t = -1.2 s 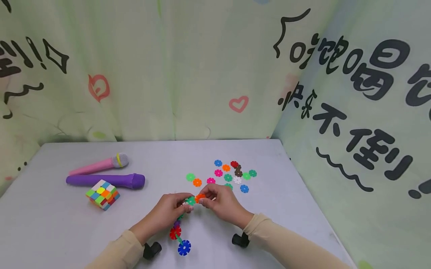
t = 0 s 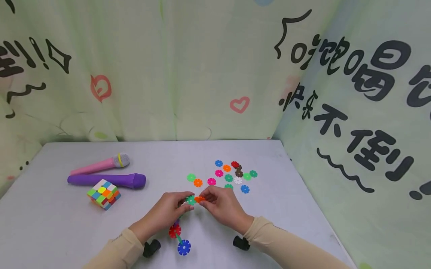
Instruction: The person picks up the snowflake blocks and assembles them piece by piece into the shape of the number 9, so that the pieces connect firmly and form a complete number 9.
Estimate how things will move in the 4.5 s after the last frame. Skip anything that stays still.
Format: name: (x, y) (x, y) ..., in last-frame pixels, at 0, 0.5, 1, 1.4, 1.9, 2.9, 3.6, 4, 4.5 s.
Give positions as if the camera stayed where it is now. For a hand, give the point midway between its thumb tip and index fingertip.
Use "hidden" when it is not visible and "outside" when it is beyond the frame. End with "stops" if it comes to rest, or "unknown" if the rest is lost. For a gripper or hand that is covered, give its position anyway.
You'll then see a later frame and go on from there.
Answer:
orange snowflake block: (199, 200) (202, 200) (200, 202) (198, 199) (196, 199) (197, 197) (192, 198) (189, 198) (193, 197)
left hand: (200, 200) (204, 202) (203, 204) (201, 202) (200, 202) (199, 195) (195, 194) (192, 194) (197, 196)
right hand: (206, 200) (207, 201) (205, 202) (202, 201) (202, 201) (202, 198) (208, 199) (225, 199) (200, 200)

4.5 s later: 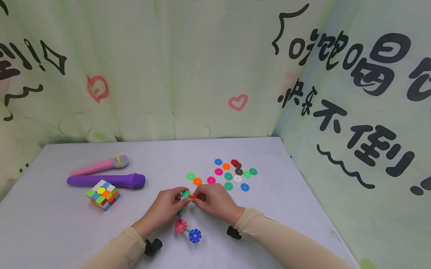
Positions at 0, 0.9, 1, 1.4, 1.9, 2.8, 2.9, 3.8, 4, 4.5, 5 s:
orange snowflake block: (193, 197) (195, 201) (199, 199) (200, 190) (198, 193) (196, 195) (196, 194) (195, 194) (195, 195) (199, 192) (196, 194)
right hand: (199, 199) (204, 202) (206, 199) (206, 192) (205, 195) stops

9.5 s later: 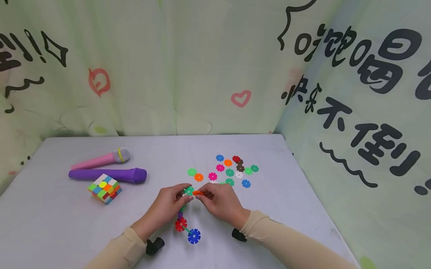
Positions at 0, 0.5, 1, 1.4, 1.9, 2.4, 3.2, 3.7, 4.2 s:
multicolored snowflake block chain: (181, 214) (183, 216) (182, 215) (174, 215) (172, 216) (171, 217) (173, 215) (176, 216) (180, 216)
orange snowflake block: (197, 193) (198, 195) (195, 195) (186, 196) (184, 198) (182, 197) (183, 194) (184, 196) (187, 195)
light blue snowflake block: (246, 183) (246, 183) (246, 183) (246, 183) (247, 183) (248, 185) (196, 194) stops
left hand: (198, 191) (200, 192) (197, 192) (190, 193) (189, 195) (188, 195) (190, 193) (193, 196) (195, 196)
right hand: (203, 195) (203, 196) (202, 197) (242, 186) (252, 184) (254, 183) (204, 192) stops

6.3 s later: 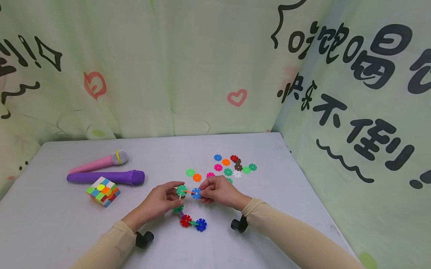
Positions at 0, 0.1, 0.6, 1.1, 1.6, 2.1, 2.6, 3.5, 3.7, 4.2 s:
orange snowflake block: (189, 193) (189, 193) (188, 192) (188, 192) (186, 195) (185, 196) (181, 193) (182, 194) stops
light blue snowflake block: (197, 194) (196, 194) (196, 193) (195, 195) (193, 198) (192, 199) (188, 192) (189, 193) stops
green snowflake block: (229, 181) (229, 181) (229, 181) (229, 181) (229, 181) (228, 182) (226, 184) (197, 192) stops
right hand: (206, 191) (206, 191) (207, 192) (209, 192) (241, 181) (234, 182) (233, 182) (206, 192) stops

